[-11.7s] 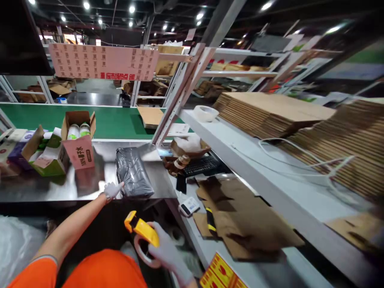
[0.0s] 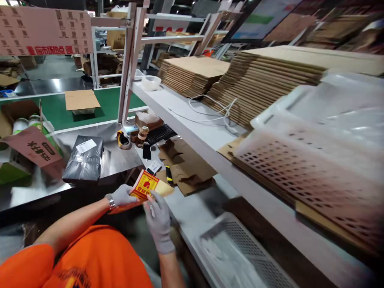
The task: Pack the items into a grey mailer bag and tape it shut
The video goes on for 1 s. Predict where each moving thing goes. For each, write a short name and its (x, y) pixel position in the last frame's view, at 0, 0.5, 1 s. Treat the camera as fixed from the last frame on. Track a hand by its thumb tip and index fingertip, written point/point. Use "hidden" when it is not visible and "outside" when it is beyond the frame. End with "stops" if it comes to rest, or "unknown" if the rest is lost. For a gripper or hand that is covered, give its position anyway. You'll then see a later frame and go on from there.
sheet of red and yellow fragile stickers: (139, 194) (121, 192) (76, 202)
single red and yellow fragile sticker: (145, 185) (119, 188) (105, 152)
right hand: (148, 204)/(147, 197) (126, 192)/(122, 192) (105, 161)/(104, 161)

